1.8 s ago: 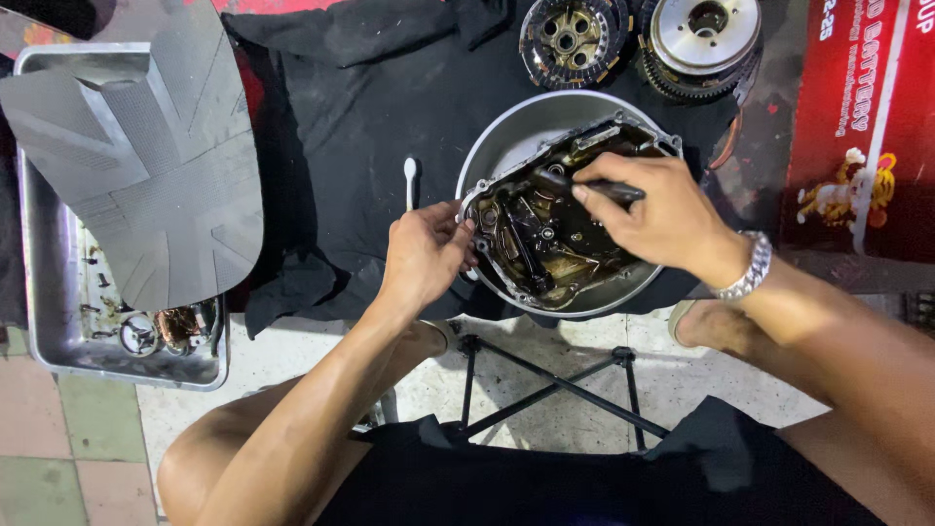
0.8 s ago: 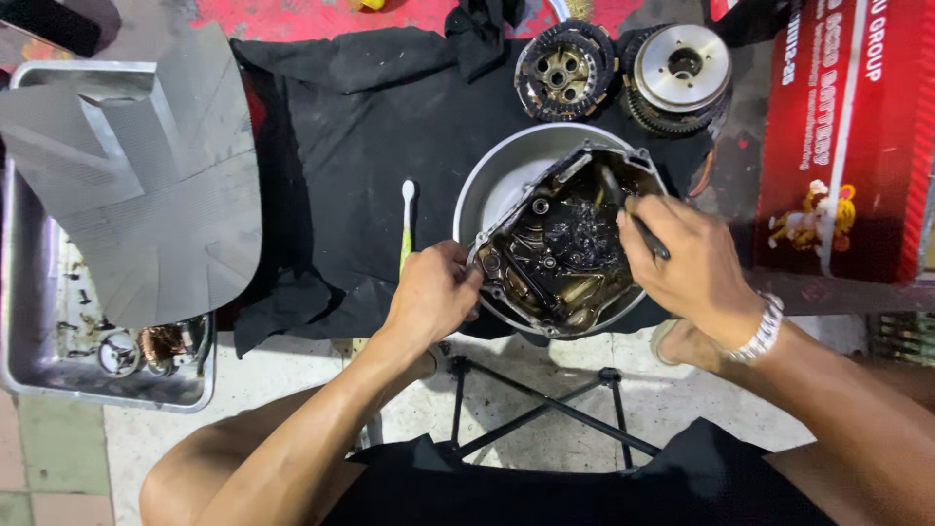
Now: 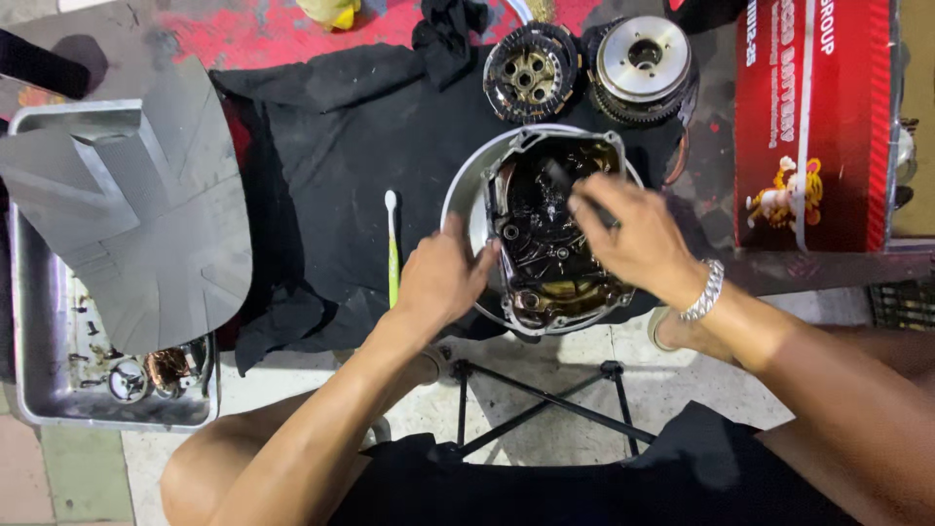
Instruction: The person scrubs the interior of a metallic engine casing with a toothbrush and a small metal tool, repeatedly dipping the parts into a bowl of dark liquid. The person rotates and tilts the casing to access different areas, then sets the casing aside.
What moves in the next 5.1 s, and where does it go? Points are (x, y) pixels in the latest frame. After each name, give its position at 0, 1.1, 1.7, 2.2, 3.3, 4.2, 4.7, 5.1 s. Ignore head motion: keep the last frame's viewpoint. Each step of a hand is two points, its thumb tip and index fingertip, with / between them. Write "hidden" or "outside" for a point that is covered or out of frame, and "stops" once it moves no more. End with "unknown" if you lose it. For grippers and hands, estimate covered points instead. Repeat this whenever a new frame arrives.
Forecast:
oily metal engine casing: (558, 231) (559, 241) (555, 238) (559, 239) (565, 238) (543, 221) (549, 213) (554, 212)
black-handled cleaning brush: (576, 193) (571, 207) (548, 196) (525, 216) (564, 224) (620, 194) (615, 198) (596, 223)
left hand: (497, 251)/(465, 238) (515, 262)/(498, 236) (514, 262)/(500, 240) (517, 261)/(503, 238) (521, 260)/(497, 235) (482, 233)/(474, 191) (482, 228)/(469, 176) (485, 235)/(474, 186)
right hand: (574, 206)/(582, 196) (543, 203)/(550, 208) (528, 195)/(535, 194) (535, 226)/(530, 213) (569, 242)/(559, 225) (609, 207)/(608, 183) (605, 210)/(604, 186) (588, 229)/(592, 215)

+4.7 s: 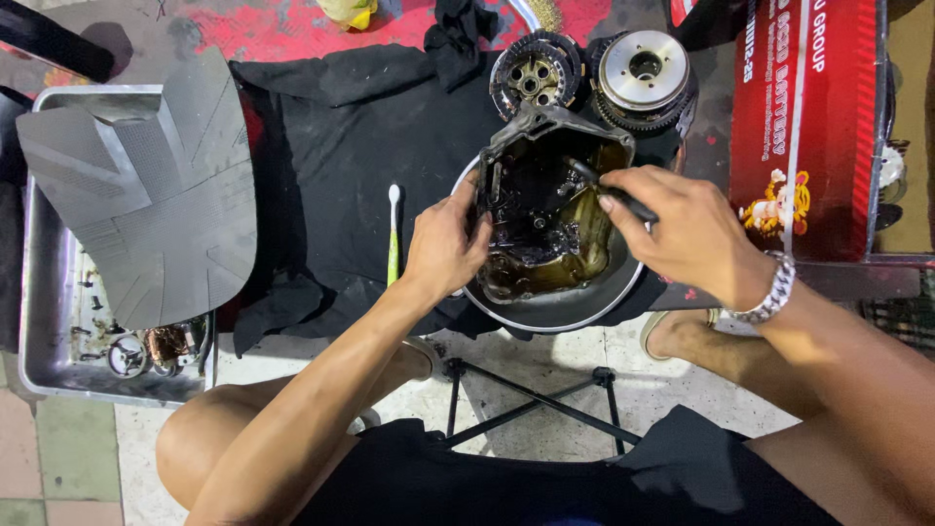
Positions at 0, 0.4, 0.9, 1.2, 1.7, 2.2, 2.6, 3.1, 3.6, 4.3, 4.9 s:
oily metal engine casing: (551, 207) (556, 207) (555, 214) (551, 224) (552, 235) (558, 245) (563, 244) (559, 242) (562, 237) stops
black-handled cleaning brush: (614, 193) (595, 217) (575, 232) (566, 245) (587, 250) (589, 244) (596, 214) (600, 221) (583, 203) (544, 219) (562, 243)
left hand: (484, 219)/(474, 168) (487, 227)/(479, 178) (494, 228)/(479, 178) (494, 231)/(483, 190) (492, 236)/(485, 195) (499, 241)/(488, 197) (497, 244)/(486, 197) (494, 244)/(480, 195) (497, 242)/(483, 195) (498, 242)/(483, 197) (502, 247)/(484, 203)
right hand: (604, 204)/(604, 181) (587, 222)/(592, 210) (558, 208)/(557, 200) (553, 229)/(553, 217) (574, 234)/(581, 232) (588, 224)/(596, 213) (587, 215)/(595, 210) (591, 215)/(596, 203) (586, 207)/(593, 194) (560, 240)/(545, 205) (558, 221)/(560, 202)

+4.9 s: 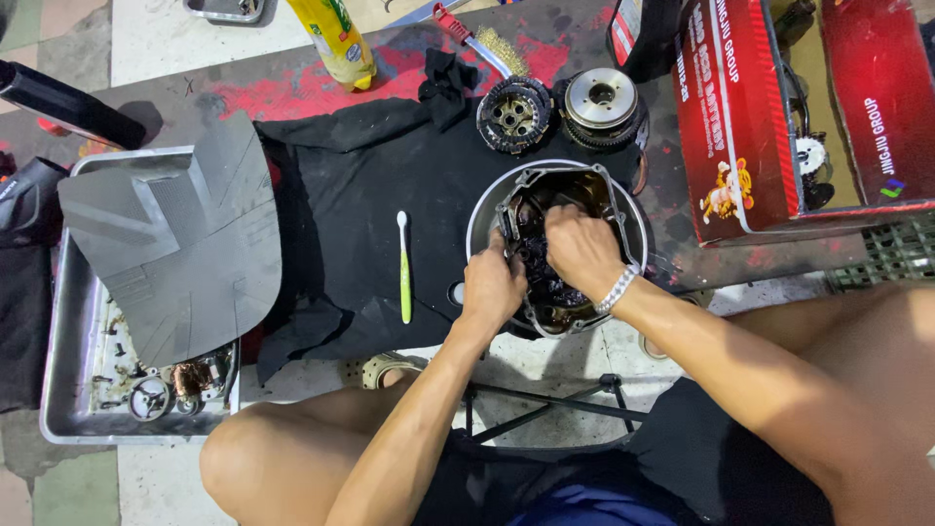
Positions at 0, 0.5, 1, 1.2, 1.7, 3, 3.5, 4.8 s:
oily metal engine casing: (562, 248) (565, 238) (565, 238) (565, 238) (562, 234) (580, 229) (591, 237) (582, 199)
black-handled cleaning brush: (564, 250) (582, 263) (592, 261) (594, 258) (567, 258) (544, 243) (510, 219) (500, 223)
left hand: (515, 261)/(495, 229) (519, 349)/(501, 363) (709, 348)/(666, 321) (655, 285)/(611, 267) (580, 248)/(571, 242) (547, 244)/(547, 221) (528, 214)/(497, 191) (519, 215)/(506, 221)
right hand: (558, 236)/(557, 221) (578, 265)/(592, 266) (582, 270)/(579, 255) (598, 262)/(586, 244) (619, 240)/(636, 232) (594, 192)/(599, 184) (581, 193)/(576, 180) (622, 198)/(623, 150)

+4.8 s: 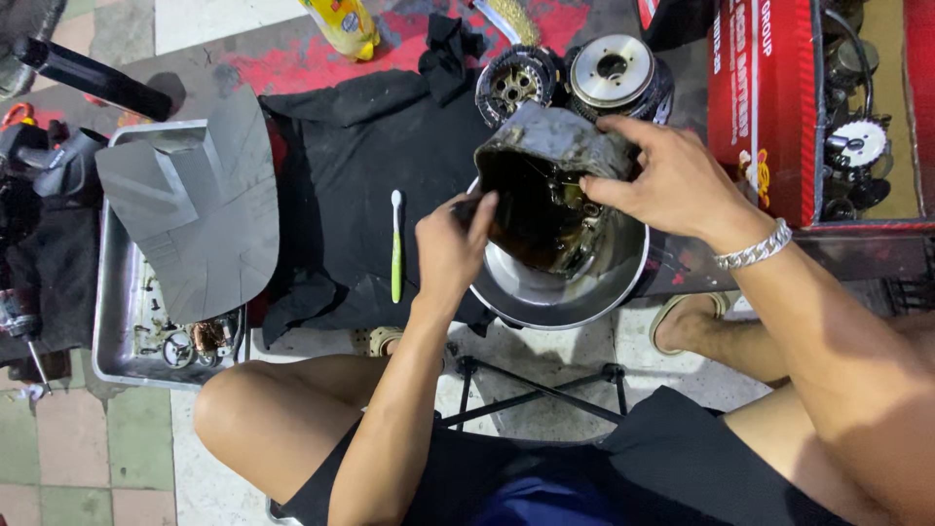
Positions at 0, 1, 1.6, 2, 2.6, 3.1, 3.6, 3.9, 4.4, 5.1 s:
oily metal engine casing: (555, 190) (544, 182) (539, 189) (540, 189) (533, 190) (534, 192) (528, 190) (540, 181) (548, 176) (550, 178)
black-handled cleaning brush: (470, 212) hidden hidden hidden (532, 229) (513, 228) (515, 254) (493, 270) (501, 287) (495, 297)
left hand: (488, 205)/(479, 209) (543, 234)/(531, 220) (529, 232)/(518, 226) (557, 234)/(543, 218) (545, 241)/(532, 236) (523, 233)/(515, 229) (529, 256)/(525, 246) (493, 281)/(490, 263) (512, 290)/(508, 272) (505, 301)/(503, 284)
right hand: (591, 193)/(605, 133) (568, 189)/(584, 130) (564, 193)/(581, 135) (563, 199)/(583, 134) (554, 202)/(574, 138) (553, 206)/(572, 142) (559, 197)/(576, 142) (589, 179)/(604, 135) (609, 162)/(618, 130) (616, 169)/(625, 134)

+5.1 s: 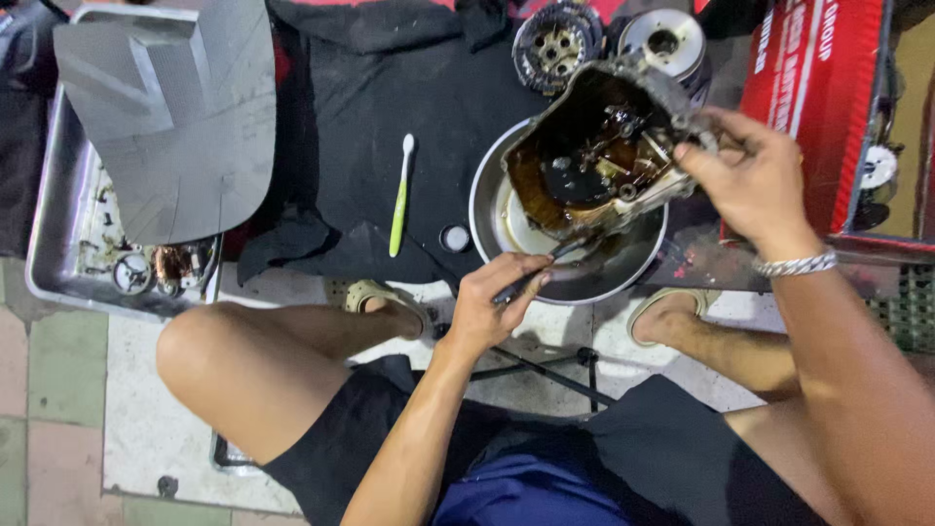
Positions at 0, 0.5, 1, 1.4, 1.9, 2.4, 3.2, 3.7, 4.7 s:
black-handled cleaning brush: (538, 269) (532, 197) (556, 237) (551, 221) (519, 269) (544, 278) (548, 267) (535, 270) (570, 190)
left hand: (548, 275)/(549, 256) (542, 203)/(539, 187) (561, 244)/(563, 225) (563, 221)/(567, 203) (521, 266)/(528, 258) (548, 288)/(548, 272) (554, 275)/(551, 258) (542, 277)/(541, 262) (561, 205)/(571, 186)
right hand: (681, 152)/(695, 117) (673, 154)/(688, 122) (666, 153)/(685, 118) (657, 152)/(677, 112) (655, 160)/(677, 117) (650, 168)/(670, 122) (646, 170)/(667, 125) (666, 166)/(684, 130) (657, 163)/(679, 121)

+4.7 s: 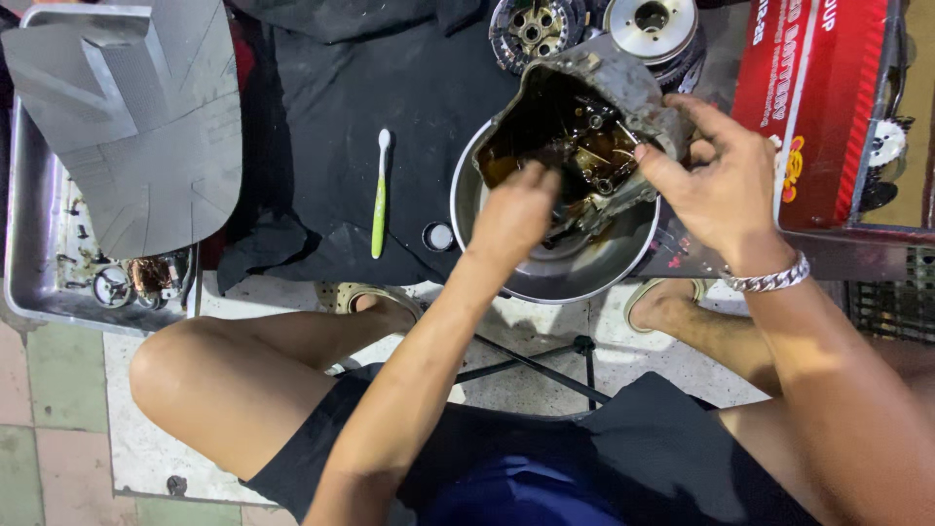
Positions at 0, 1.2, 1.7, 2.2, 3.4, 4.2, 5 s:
black-handled cleaning brush: (552, 178) (541, 186) (532, 180) (528, 184) (535, 173) (531, 185) (542, 139)
left hand: (543, 194)/(553, 174) (544, 199)/(546, 187) (545, 190)/(545, 179) (544, 194)/(541, 179) (552, 174)/(555, 155) (545, 188)/(556, 170) (560, 142)/(567, 123)
right hand: (643, 153)/(668, 105) (641, 157)/(664, 110) (646, 161)/(663, 120) (658, 155)/(666, 123) stops

